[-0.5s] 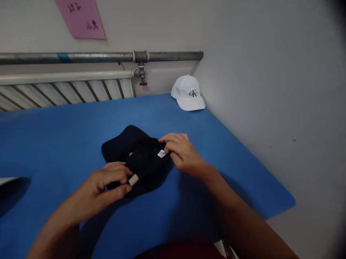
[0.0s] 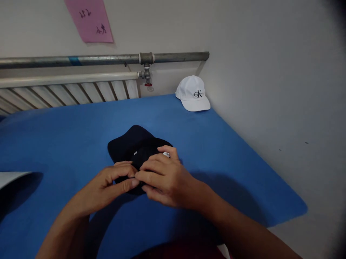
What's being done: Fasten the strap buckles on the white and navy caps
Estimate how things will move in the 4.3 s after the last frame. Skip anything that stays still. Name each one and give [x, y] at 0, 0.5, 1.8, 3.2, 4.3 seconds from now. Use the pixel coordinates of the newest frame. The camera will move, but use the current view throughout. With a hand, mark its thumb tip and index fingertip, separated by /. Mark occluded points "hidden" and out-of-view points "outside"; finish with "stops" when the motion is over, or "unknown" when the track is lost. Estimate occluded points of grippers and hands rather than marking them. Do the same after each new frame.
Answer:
left hand: [139, 180]/[136, 191] [134, 186]/[133, 196] [146, 183]/[145, 191] [135, 179]/[141, 176] [139, 167]/[140, 162]
right hand: [145, 182]/[138, 179] [147, 178]/[144, 175] [147, 182]/[150, 185] [146, 175]/[143, 179] [146, 174]/[147, 179]

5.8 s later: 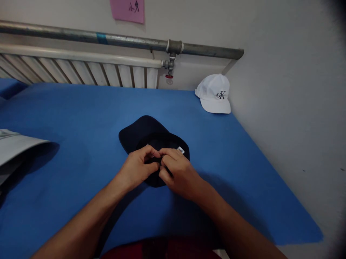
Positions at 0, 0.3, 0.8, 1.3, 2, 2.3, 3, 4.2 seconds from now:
left hand: [159, 164]/[160, 159] [160, 164]/[163, 160] [160, 161]/[160, 156] [162, 162]/[164, 159] [160, 160]/[159, 157] [161, 164]/[159, 159] [161, 160]/[164, 156] [164, 168]/[158, 175]
right hand: [164, 165]/[160, 171] [166, 164]/[161, 168] [166, 162]/[165, 166] [167, 162]/[163, 166] [169, 163]/[163, 155] [166, 163]/[163, 158] [174, 158]/[171, 159] [179, 164]/[176, 161]

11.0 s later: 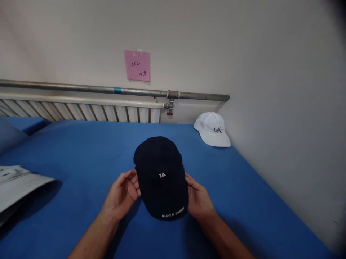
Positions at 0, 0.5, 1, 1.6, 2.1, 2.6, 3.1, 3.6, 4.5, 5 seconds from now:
navy baseball cap: [161, 177] [156, 178] [154, 183] [152, 193] [162, 207] [164, 209] [156, 199] [158, 199] [141, 187] [145, 194]
left hand: [135, 172]/[139, 170] [136, 172]/[137, 170] [142, 177]/[142, 169] [153, 188]/[148, 183] [164, 202]/[159, 195] [164, 202]/[160, 196] [155, 193]/[152, 185] [159, 206]/[155, 193] [135, 176]/[132, 168] [138, 180]/[137, 174]
right hand: [183, 176]/[183, 173] [175, 183]/[176, 176] [176, 183]/[175, 176] [178, 202]/[171, 200] [178, 207]/[171, 199] [181, 202]/[177, 207] [181, 208]/[178, 210] [176, 215]/[174, 215] outside [181, 213]/[177, 212]

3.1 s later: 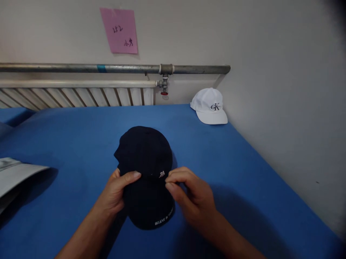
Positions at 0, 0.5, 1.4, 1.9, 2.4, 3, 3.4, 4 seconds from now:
navy baseball cap: [146, 177] [148, 177] [132, 167] [137, 173] [149, 186] [150, 187] [151, 188] [138, 182]
left hand: [144, 172]/[142, 165] [148, 183]/[145, 172] [124, 158]/[121, 150] [128, 161]/[126, 155] [139, 172]/[145, 164] [141, 172]/[145, 165] [144, 173]/[146, 169] [125, 160]/[134, 154]
right hand: [170, 183]/[166, 186] [164, 190]/[162, 190] outside [171, 187]/[167, 188] [164, 183]/[164, 175] [165, 180]/[166, 184] [167, 180]/[169, 185] [167, 180]/[165, 181]

